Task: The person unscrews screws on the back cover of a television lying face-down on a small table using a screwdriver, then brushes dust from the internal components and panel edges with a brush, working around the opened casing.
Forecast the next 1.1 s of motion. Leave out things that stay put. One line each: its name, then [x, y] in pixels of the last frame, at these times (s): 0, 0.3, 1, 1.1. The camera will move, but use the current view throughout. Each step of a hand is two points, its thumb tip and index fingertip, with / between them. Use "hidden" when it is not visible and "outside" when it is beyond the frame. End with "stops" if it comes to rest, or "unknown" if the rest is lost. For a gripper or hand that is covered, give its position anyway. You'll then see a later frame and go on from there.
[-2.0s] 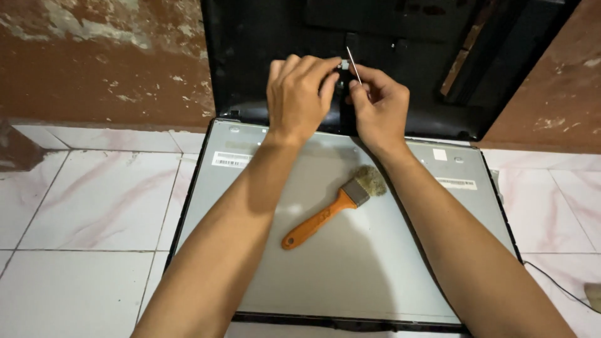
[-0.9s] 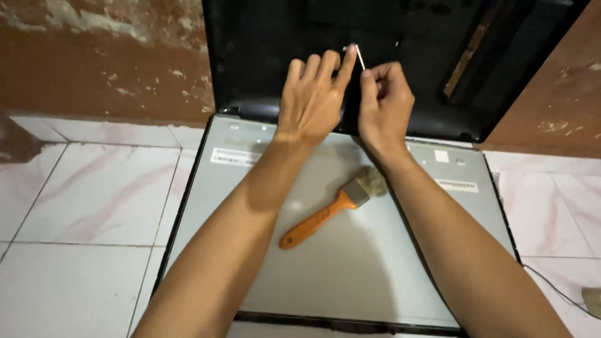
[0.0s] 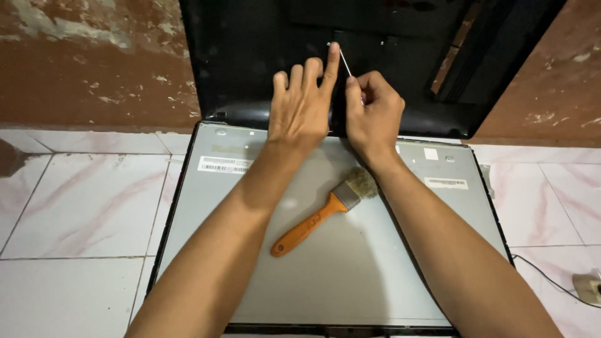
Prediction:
left hand: [319, 91]/[331, 44] [331, 93]/[330, 48] [341, 102]/[329, 44] [340, 104]/[330, 47]

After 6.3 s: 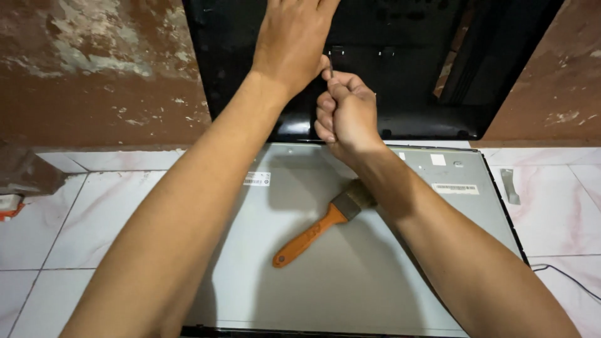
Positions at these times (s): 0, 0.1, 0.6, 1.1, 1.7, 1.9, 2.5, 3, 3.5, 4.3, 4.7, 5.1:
red-handled screwdriver: [332, 83] [331, 79] [354, 84] [368, 80] [435, 166] [439, 181] [408, 185] [414, 192] [401, 205] [396, 204] [383, 204] hidden
grey television panel with black bezel: [338, 235] [338, 235] [338, 235] [338, 235] [338, 235] [338, 235] [338, 235] [338, 235] [357, 244] [361, 238] [345, 238] [339, 236]
right hand: [335, 79]/[328, 72] [333, 79]/[327, 74] [350, 88]/[343, 93] [362, 83]/[346, 100] [429, 182]/[424, 144] [431, 195]/[425, 167] [412, 189]/[400, 175] [407, 200]/[404, 174] [391, 219]/[393, 185] [384, 227]/[389, 189] [379, 226]/[379, 188] [367, 207]/[352, 177]

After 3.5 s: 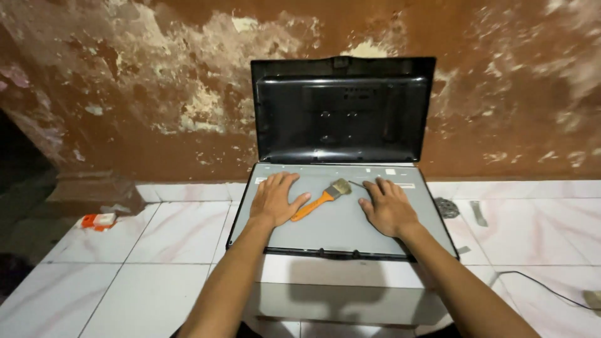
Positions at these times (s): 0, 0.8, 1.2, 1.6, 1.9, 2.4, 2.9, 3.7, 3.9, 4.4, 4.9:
red-handled screwdriver: [364, 188] [363, 183] [351, 186] hidden hidden hidden hidden hidden hidden hidden hidden
grey television panel with black bezel: [338, 206] [341, 203] [331, 203] stops
left hand: [307, 194]/[296, 178] [309, 197]/[296, 178] [307, 197]/[295, 175] [310, 198]/[297, 173] [312, 199]/[297, 172] [312, 197]/[300, 158] [315, 216]/[304, 193] [284, 161]/[301, 130] [225, 143]/[294, 107] [241, 145]/[292, 125] [312, 178]/[309, 174]
right hand: [360, 198]/[365, 185] [357, 205]/[363, 187] [355, 205]/[357, 186] [347, 193]/[339, 177] [346, 192]/[338, 177] [344, 192]/[339, 182] [343, 194]/[341, 184] [344, 192]/[339, 181] [347, 193]/[335, 179] [344, 194]/[338, 184] [344, 195]/[342, 184]

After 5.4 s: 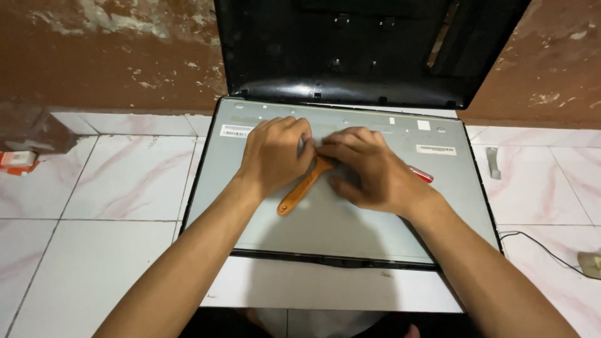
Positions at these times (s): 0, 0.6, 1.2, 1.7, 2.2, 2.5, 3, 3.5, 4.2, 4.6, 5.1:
orange-handled paintbrush: [316, 171] [342, 144] [335, 133] [354, 111] [374, 109] [374, 108] [374, 93] [379, 103] [381, 103] [378, 111] [422, 82]
left hand: [312, 137]/[301, 142] [318, 124]/[296, 135] [304, 109]/[296, 112] [303, 116]/[302, 106] [307, 116]/[305, 105] [310, 116]/[306, 104] [325, 136]/[323, 111] [330, 140]/[328, 113] [324, 130]/[319, 103] [316, 121]/[304, 103] [314, 122]/[302, 102]
right hand: [334, 182]/[319, 154] [349, 156]/[339, 143] [320, 149]/[316, 142] [336, 118]/[336, 116] [355, 114]/[352, 106] [358, 113]/[352, 107] [360, 107]/[358, 102] [359, 107]/[357, 103] [362, 113]/[357, 106] [361, 119]/[357, 110] [407, 100]/[414, 92]

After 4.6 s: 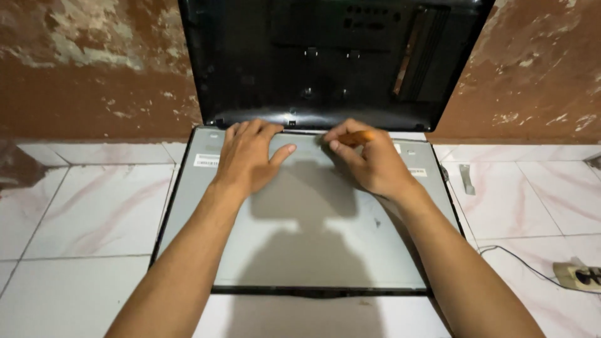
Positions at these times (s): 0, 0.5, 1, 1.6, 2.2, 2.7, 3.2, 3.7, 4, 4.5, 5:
orange-handled paintbrush: [347, 140] [386, 111] [389, 110] [364, 115] [338, 134] [350, 125] [347, 125] [336, 144] stops
left hand: [291, 150]/[279, 134] [289, 152]/[278, 133] [287, 150]/[278, 132] [287, 152]/[277, 133] [287, 153]/[278, 133] [287, 154]/[279, 133] [290, 152]/[279, 134] [287, 154]/[279, 133] [247, 129]/[251, 124] [153, 227]/[151, 228] [196, 237]/[184, 226]
right hand: [332, 148]/[328, 139] [375, 128]/[381, 120] [380, 128]/[386, 121] [354, 132]/[358, 127] [320, 148]/[316, 139] [336, 136]/[333, 132] [330, 133]/[332, 135] [325, 143]/[317, 131] [321, 142]/[312, 133] [325, 143]/[315, 131] [327, 146]/[314, 133]

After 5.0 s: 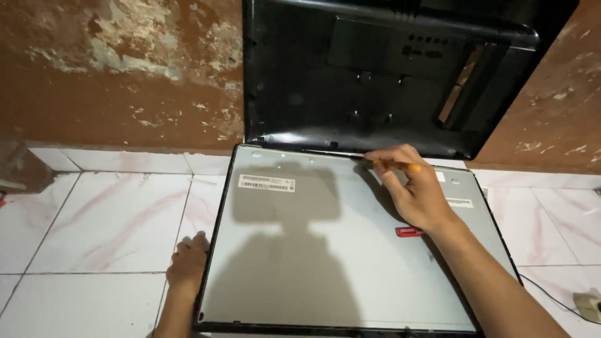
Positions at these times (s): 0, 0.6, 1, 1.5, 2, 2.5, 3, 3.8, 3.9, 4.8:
orange-handled paintbrush: [392, 166] [392, 163] [394, 161] [396, 158] [409, 156] [406, 156] [406, 158] [364, 231] [364, 249] [385, 183]
left hand: [216, 252]/[202, 239] [224, 252]/[207, 257] [179, 241]/[147, 234] [346, 157]/[343, 143] [334, 150]/[329, 156] [340, 150]/[322, 156] [343, 151]/[326, 155] [344, 151]/[331, 152] stops
right hand: [382, 171]/[369, 157] [381, 168]/[371, 158] [381, 162]/[371, 153] [378, 164]/[373, 157] [388, 157]/[382, 147] [380, 169]/[379, 170] [387, 165]/[383, 167] [346, 226]/[334, 219] [340, 248]/[326, 243] [371, 205]/[366, 203]

